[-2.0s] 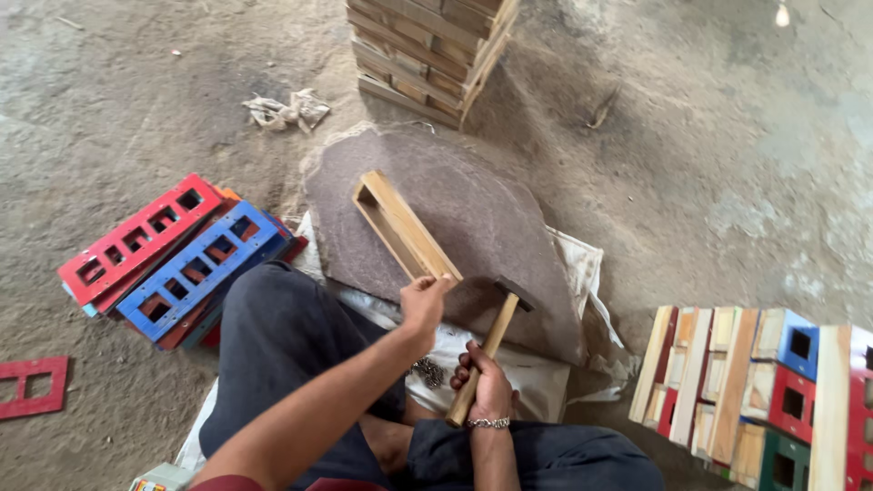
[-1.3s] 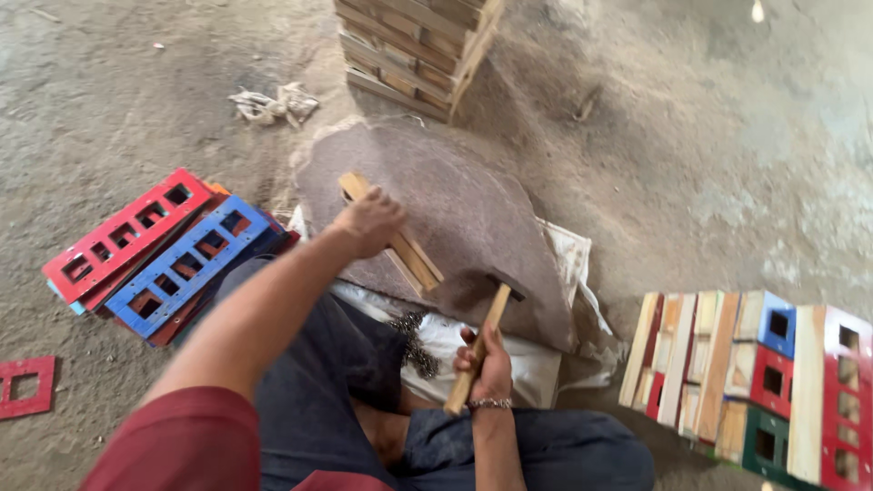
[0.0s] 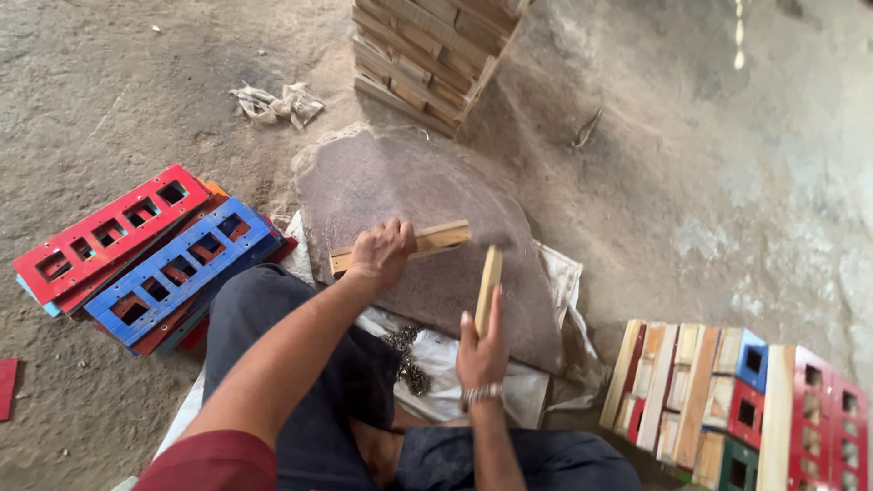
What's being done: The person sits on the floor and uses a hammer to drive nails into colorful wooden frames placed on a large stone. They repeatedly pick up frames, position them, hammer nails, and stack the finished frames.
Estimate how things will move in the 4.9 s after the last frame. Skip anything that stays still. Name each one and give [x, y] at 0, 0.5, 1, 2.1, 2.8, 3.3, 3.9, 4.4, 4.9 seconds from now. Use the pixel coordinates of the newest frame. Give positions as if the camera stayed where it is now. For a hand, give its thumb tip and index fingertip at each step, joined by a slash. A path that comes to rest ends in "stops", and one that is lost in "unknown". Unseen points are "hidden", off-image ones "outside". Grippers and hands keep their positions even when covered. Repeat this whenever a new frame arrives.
wooden-handled hammer: [487, 286] [446, 331] [413, 300] [510, 329] [515, 342] [489, 319] [500, 311] [498, 310] [493, 306]
rectangular wooden box frame: [402, 245] [429, 249] [440, 250] [467, 257] [424, 246] [397, 252] stops
blue faceplate with cutouts: [179, 270] [179, 270] [179, 270] [179, 270] [179, 270] [179, 270] [184, 267] [334, 213] [406, 247]
left hand: [401, 241]/[402, 230] [388, 284]/[381, 256] [393, 279]/[387, 250] [454, 263]/[449, 254] [423, 218]/[417, 211] [360, 237]/[335, 227] [205, 293]/[182, 281] [330, 251]/[324, 241] [371, 245]/[350, 210]
right hand: [467, 312]/[503, 285] [431, 356]/[466, 319] [395, 335]/[424, 296] [474, 375]/[521, 340] [483, 375]/[530, 342] [478, 323]/[488, 308] [480, 325]/[511, 307] [480, 328]/[506, 312] [449, 280]/[491, 258]

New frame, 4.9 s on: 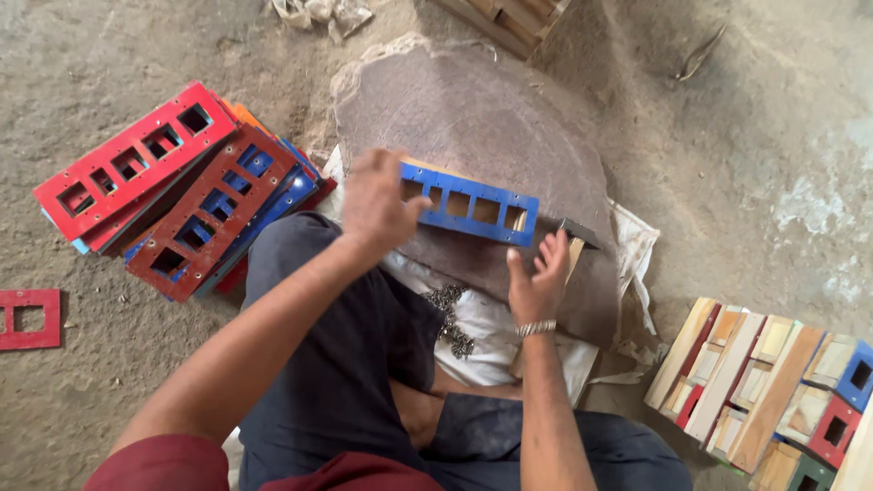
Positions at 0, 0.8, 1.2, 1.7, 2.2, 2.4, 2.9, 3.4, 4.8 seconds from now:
wooden-handled hammer: [563, 273] [563, 273] [563, 273] [563, 273] [563, 273] [559, 292] [560, 292] [562, 288] [536, 288]
rectangular wooden box frame: [461, 207] [441, 211] [457, 202] stops
blue faceplate with cutouts: [461, 203] [441, 206] [457, 198] stops
left hand: [425, 205]/[402, 160] [366, 201]/[388, 148] [392, 207]/[398, 134] [409, 209]/[397, 186] [461, 320]/[462, 307] [463, 345]/[466, 336] [485, 336]/[487, 334] [540, 203]/[542, 197] [537, 200]/[543, 196]
right hand: [511, 250]/[564, 228] [489, 263]/[507, 186] [498, 253]/[542, 176] [486, 255]/[550, 204] [515, 334]/[571, 303] [516, 341]/[558, 316] [526, 336]/[565, 317] [539, 323]/[578, 308] [538, 259]/[564, 193]

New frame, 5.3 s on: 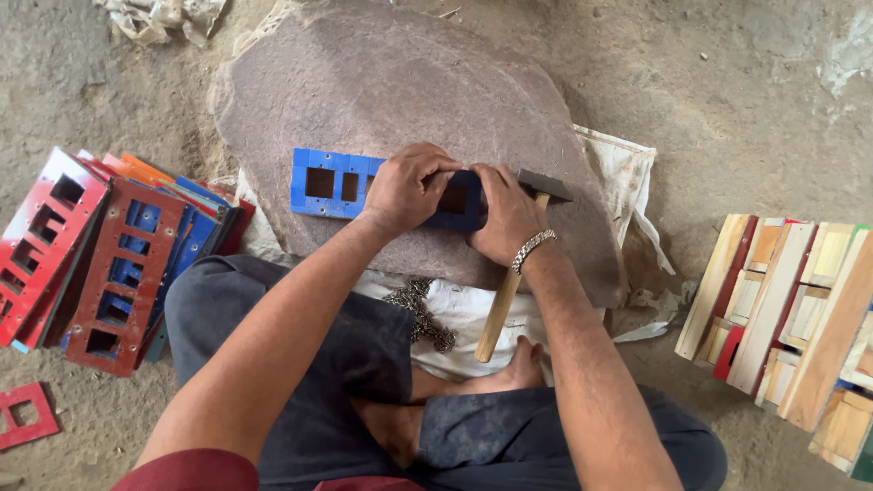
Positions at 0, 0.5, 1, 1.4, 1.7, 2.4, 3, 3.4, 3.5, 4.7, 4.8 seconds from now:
wooden-handled hammer: [516, 266] [516, 266] [516, 266] [516, 266] [512, 257] [507, 257] [494, 244] [493, 242] [499, 238] stops
left hand: [450, 174]/[455, 166] [463, 173]/[469, 167] [464, 171]/[470, 165] [456, 172]/[463, 168] [454, 177]/[460, 173] [439, 177]/[443, 157] [436, 177]/[435, 139] [436, 176]/[432, 136] [436, 175]/[432, 136] [420, 167]/[421, 137] [420, 167]/[420, 140]
right hand: [476, 236]/[478, 165] [467, 237]/[493, 206] [473, 231]/[504, 202] [508, 300]/[545, 281] [482, 305]/[504, 293] [473, 328]/[511, 286] [463, 311]/[492, 266] stops

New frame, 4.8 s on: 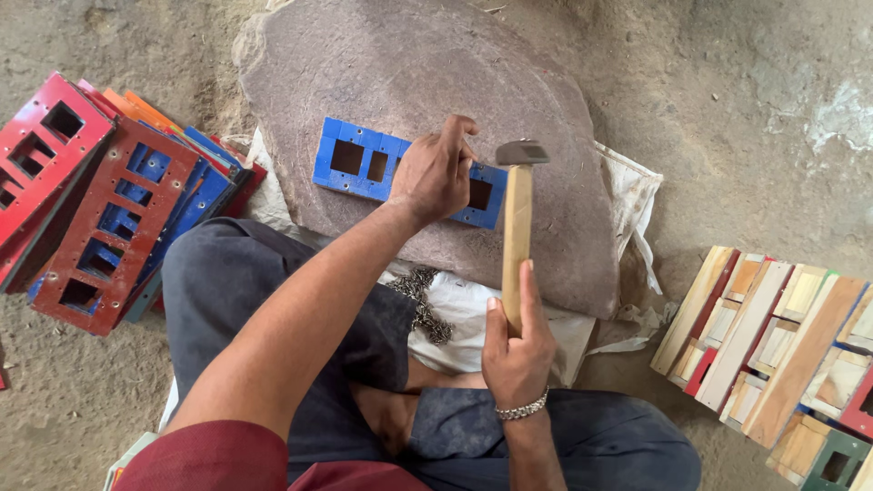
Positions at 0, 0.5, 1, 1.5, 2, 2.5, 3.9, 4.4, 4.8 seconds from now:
wooden-handled hammer: [517, 235] [736, 424] [576, 245] [529, 282] [536, 293] [537, 298] [538, 293] [485, 273] [430, 229]
rectangular wooden box frame: [406, 180] [406, 180] [406, 180] [406, 180] [421, 185] [435, 191] stops
blue faceplate with cutouts: [408, 173] [408, 173] [408, 173] [408, 173] [422, 177] [436, 182] stops
left hand: [462, 157]/[470, 130] [455, 157]/[459, 128] [454, 152]/[458, 123] [453, 166]/[452, 108] [319, 200]/[345, 118] [396, 274]/[412, 202] [366, 142]/[376, 136] [366, 145]/[370, 140] [359, 151]/[369, 142]
right hand: [494, 302]/[528, 262] [654, 396]/[664, 366] [505, 299]/[549, 278] [489, 335]/[528, 302] [501, 332]/[539, 302] [510, 336]/[529, 304] [506, 330]/[530, 295] [436, 345]/[481, 302] [394, 309]/[423, 260]

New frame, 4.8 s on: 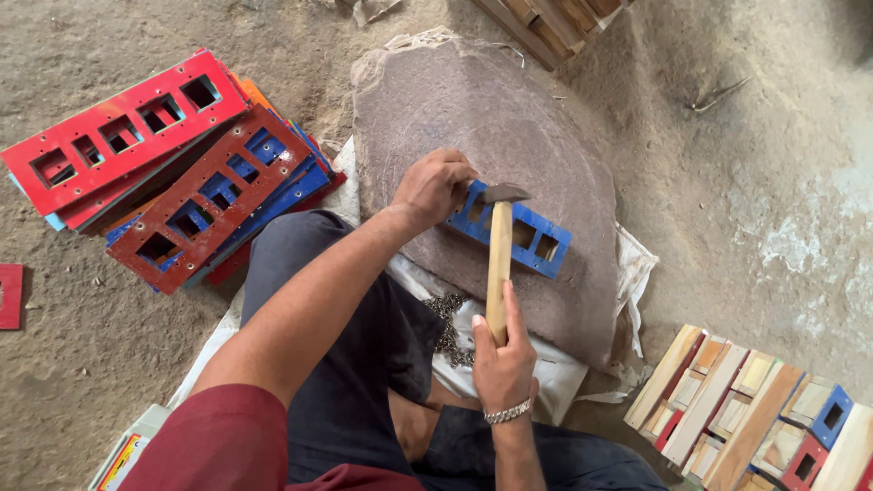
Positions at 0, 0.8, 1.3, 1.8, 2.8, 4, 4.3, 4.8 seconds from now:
wooden-handled hammer: [499, 259] [509, 234] [548, 226] [566, 266] [499, 250] [499, 249] [745, 390] [533, 232]
left hand: [464, 183]/[474, 178] [465, 176]/[465, 135] [461, 180]/[464, 129] [471, 187]/[475, 168] [464, 184]/[474, 171] [457, 179]/[468, 137] [444, 174]/[454, 141] [444, 168]/[450, 139]
right hand: [478, 318]/[510, 282] [481, 294]/[514, 259] [516, 297]/[562, 255] [511, 329]/[565, 298] [474, 309]/[508, 273] [479, 305]/[510, 267] [653, 350]/[746, 331] [482, 297]/[520, 274]

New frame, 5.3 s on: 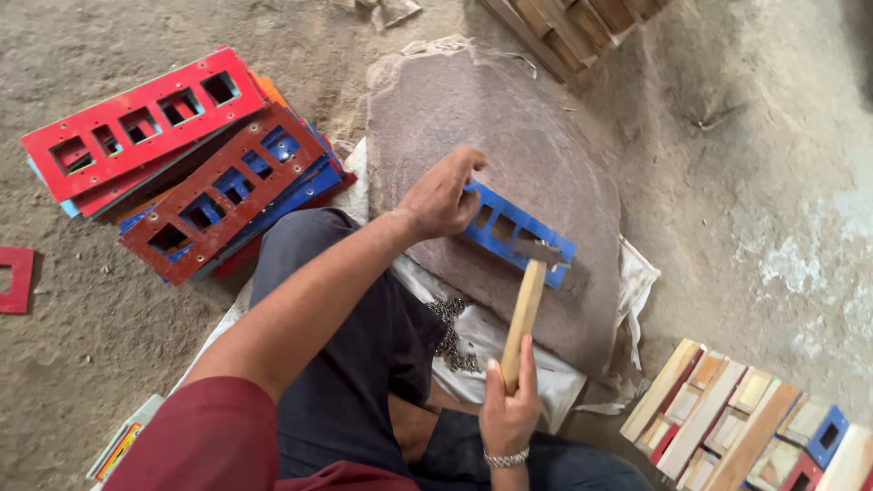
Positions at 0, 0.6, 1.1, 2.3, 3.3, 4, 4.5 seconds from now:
wooden-handled hammer: [525, 311] [563, 339] [559, 354] [554, 351] [562, 342] [571, 310] [566, 300]
rectangular wooden box frame: [501, 236] [485, 194] [477, 212] [468, 224] stops
blue faceplate with cutouts: [502, 229] [492, 191] [480, 206] [472, 218] stops
left hand: [473, 193]/[484, 163] [491, 321]/[491, 248] [498, 250]/[528, 214] [501, 351]/[505, 342] [551, 233]/[555, 229] [545, 236]/[552, 233] [543, 232]/[558, 202]
right hand: [492, 363]/[529, 334] [522, 374]/[561, 353] [535, 378]/[564, 357] [525, 382]/[557, 357] [536, 368]/[566, 346] [540, 355]/[576, 328] [537, 344]/[571, 316]

